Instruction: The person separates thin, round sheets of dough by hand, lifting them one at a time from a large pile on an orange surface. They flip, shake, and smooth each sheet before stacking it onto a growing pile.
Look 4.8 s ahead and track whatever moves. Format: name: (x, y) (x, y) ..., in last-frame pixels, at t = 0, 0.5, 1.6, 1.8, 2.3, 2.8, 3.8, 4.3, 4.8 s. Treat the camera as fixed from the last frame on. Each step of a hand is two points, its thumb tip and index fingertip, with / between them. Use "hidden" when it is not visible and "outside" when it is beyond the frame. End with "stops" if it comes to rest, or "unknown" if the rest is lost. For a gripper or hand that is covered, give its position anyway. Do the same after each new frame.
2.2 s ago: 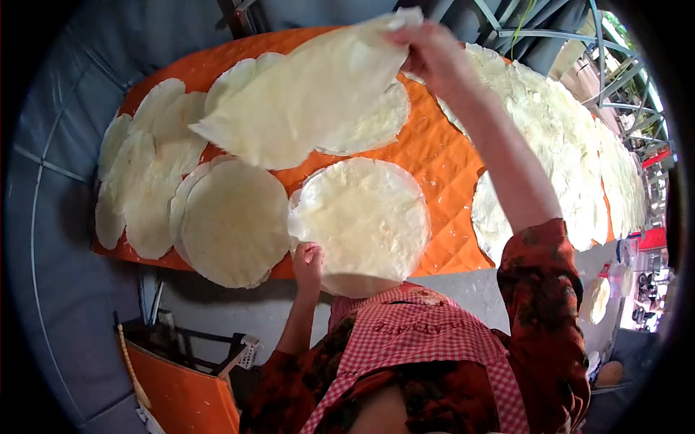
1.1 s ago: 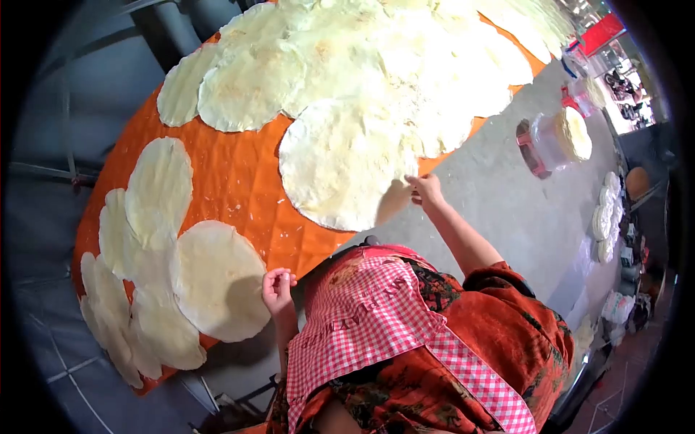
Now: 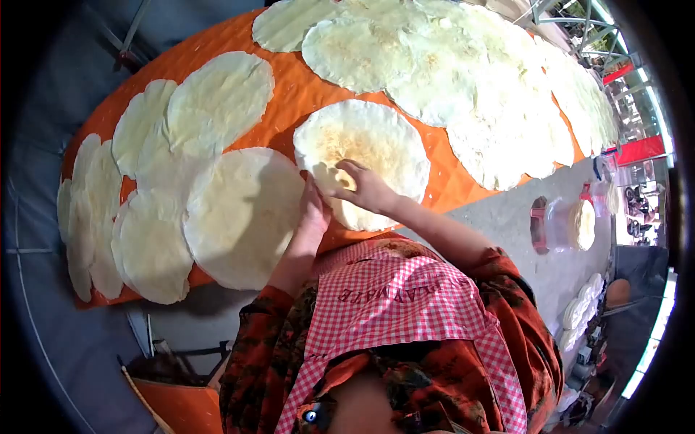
thin round dough sheet: (362, 161) (370, 163) (389, 163) (379, 170) (385, 130) (134, 132) (169, 167) stops
thin round dough sheet: (354, 52) (354, 52) (354, 52) (354, 52) (354, 52) (355, 54) (356, 58) (352, 52) (376, 117)
left hand: (309, 173)/(325, 166) (318, 161)/(319, 158) (377, 180)/(367, 178) (383, 192)/(376, 184) (306, 234)/(304, 230) (260, 279)/(259, 274) (374, 158)/(369, 150) (373, 158)/(367, 150) (327, 150)/(350, 134)
right hand: (332, 192)/(339, 167) (330, 162)/(332, 162) (370, 162)/(368, 157) (363, 174)/(372, 165) (359, 78)/(345, 70) (139, 61)/(138, 62) (415, 56)/(419, 53) (380, 11)/(378, 5) (465, 134)/(445, 128)

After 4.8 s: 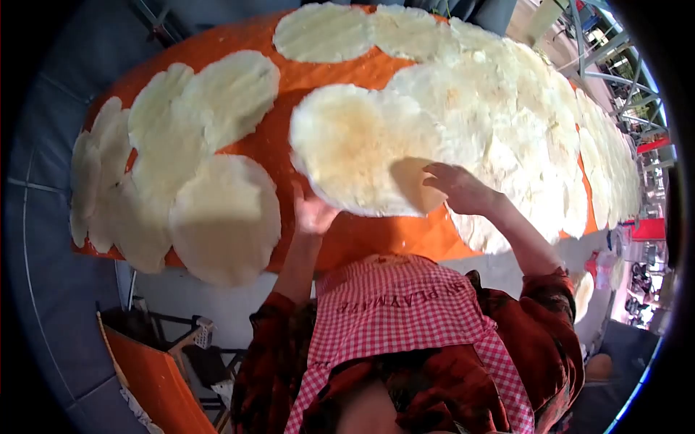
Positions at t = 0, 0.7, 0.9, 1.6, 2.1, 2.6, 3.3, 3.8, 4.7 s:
thin round dough sheet: (364, 150) (377, 165) (376, 168) (389, 154) (459, 169) (520, 141) (368, 191) (358, 194) (283, 142)
thin round dough sheet: hidden hidden hidden (336, 189) (354, 185) (351, 195) (326, 198) (370, 220) hidden
left hand: (296, 179)/(326, 165) (337, 197)/(340, 185) (334, 195)/(341, 182) (310, 205)/(312, 205) (300, 203)/(302, 202) (297, 211)/(300, 213) (329, 232)/(328, 226) (350, 238)/(344, 227) (276, 216)/(322, 200)
right hand: (450, 191)/(428, 180) (338, 197)/(350, 178) (346, 192)/(348, 180) (432, 157)/(428, 157) (509, 163)/(510, 167) (561, 106)/(559, 108) (343, 217)/(346, 214) (321, 218)/(331, 212) (269, 19)/(261, 30)

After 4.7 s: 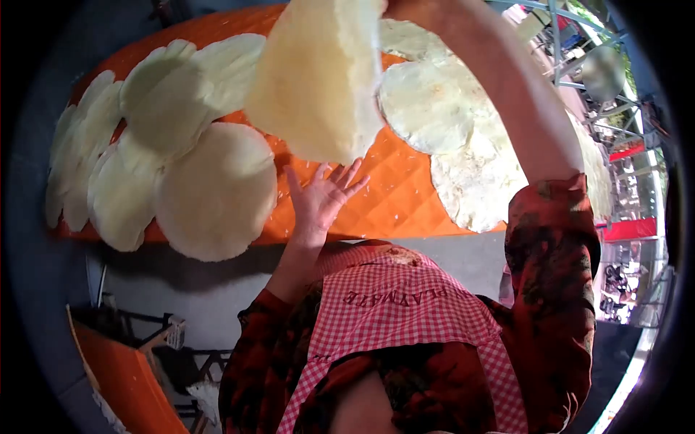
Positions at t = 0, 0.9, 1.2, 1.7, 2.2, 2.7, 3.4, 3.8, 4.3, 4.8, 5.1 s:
thin round dough sheet: (317, 81) (316, 189) (302, 230) (338, 184) (328, 172) stops
thin round dough sheet: (325, 27) (325, 27) (325, 27) (325, 27) (325, 27) (323, 25) (402, 155) stops
left hand: (289, 163)/(334, 152) (313, 239)/(316, 227) (332, 249)/(339, 219) (326, 253)/(315, 256) (342, 107)/(333, 93) (338, 100)/(322, 86) (375, 173)/(381, 172) (385, 172)/(392, 171) (397, 185)/(385, 182) (394, 180)/(391, 186) (370, 185)/(376, 190)
right hand: outside (343, 155)/(331, 151) (402, 113)/(388, 116) (385, 151)/(383, 152) (372, 74)/(372, 72) (352, 24)/(355, 26) (423, 196)/(419, 192) (400, 182)/(394, 184) (400, 176)/(394, 175) (396, 183)/(391, 184) (408, 165)/(404, 165)

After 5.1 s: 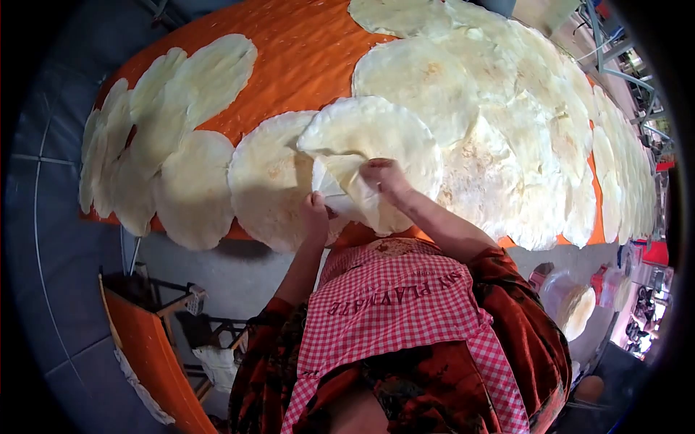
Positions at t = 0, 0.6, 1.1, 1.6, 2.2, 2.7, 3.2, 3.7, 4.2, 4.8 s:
thin round dough sheet: (371, 157) (371, 160) (368, 171) (380, 164) (383, 165) (395, 173) (449, 138) (463, 176) (417, 199) (371, 68)
thin round dough sheet: hidden hidden hidden hidden hidden (374, 134) (324, 123) (352, 185) (404, 201) hidden
left hand: (318, 192)/(327, 196) (324, 163)/(322, 161) (306, 172)/(303, 169) (333, 148)/(333, 145) (348, 135)/(349, 127) (370, 151)/(377, 142) (238, 151)/(246, 146) (356, 172)/(351, 158) (437, 210)/(438, 194) (353, 188)/(379, 188)
right hand: (363, 169)/(362, 168) (366, 162)/(369, 149) (399, 147)/(395, 148) (375, 143)/(378, 123) (365, 143)/(368, 139) (393, 150)/(393, 151) (518, 126)/(514, 127) (460, 134)/(458, 126) (417, 188)/(422, 180) outside

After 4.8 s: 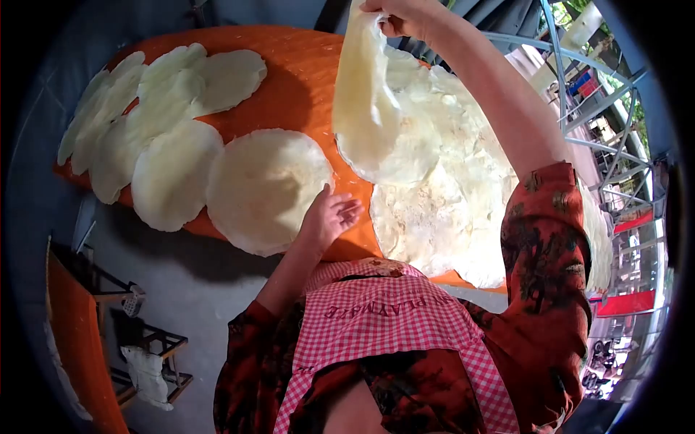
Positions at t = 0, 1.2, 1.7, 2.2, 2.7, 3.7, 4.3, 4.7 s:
thin round dough sheet: (365, 92) (331, 177) (341, 155) (261, 77) (245, 114) stops
thin round dough sheet: (400, 136) (400, 136) (400, 136) (400, 136) (387, 137) (339, 133) (332, 163) (331, 163)
left hand: (326, 185)/(347, 194) (304, 210)/(299, 208) (269, 172)/(271, 173) (184, 81)/(184, 80) (213, 174)/(212, 174) (300, 157)/(321, 155) (306, 189)/(306, 187) (306, 187)/(306, 186)
right hand: (364, 7)/(369, 7) (387, 180)/(384, 180) (407, 136)/(403, 133) (326, 27)/(324, 30) (403, 148)/(403, 146) (316, 172)/(320, 158) (366, 123)/(368, 121) (391, 56)/(392, 55)

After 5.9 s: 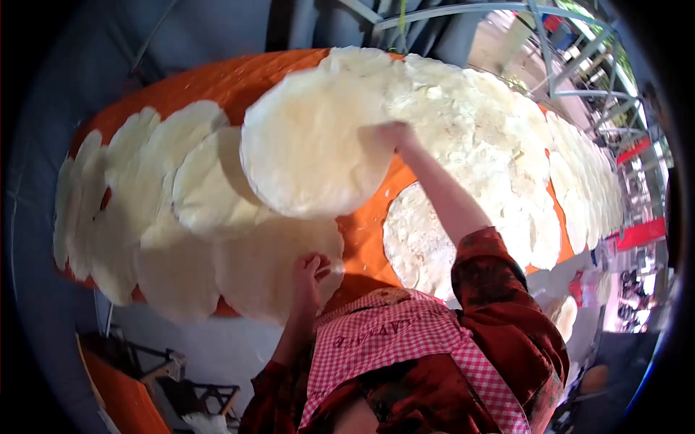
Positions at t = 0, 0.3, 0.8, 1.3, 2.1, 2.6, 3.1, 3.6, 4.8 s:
thin round dough sheet: (317, 143) (316, 160) stops
thin round dough sheet: (358, 63) (358, 63) (364, 66) (404, 79) (371, 178) (379, 183) (400, 201) (419, 210) (373, 240)
small white dough scrap: hidden (338, 105) (338, 105) (338, 105) (338, 104) (397, 251) (417, 415) outside outside
left hand: (316, 259)/(318, 255) (317, 261)/(320, 259) (306, 252)/(308, 249) (326, 197)/(352, 188) (339, 216)/(339, 219) (332, 217)/(337, 218) (344, 209)/(345, 214) (370, 229)/(370, 217) (366, 262)/(365, 254)
right hand: (382, 128)/(382, 129) (381, 124)/(382, 125) (388, 81)/(392, 80) (434, 162)/(419, 149) (337, 100)/(342, 106) (380, 158)/(372, 146) (474, 309)/(463, 288) (385, 220)/(389, 215) (371, 213)/(375, 212)

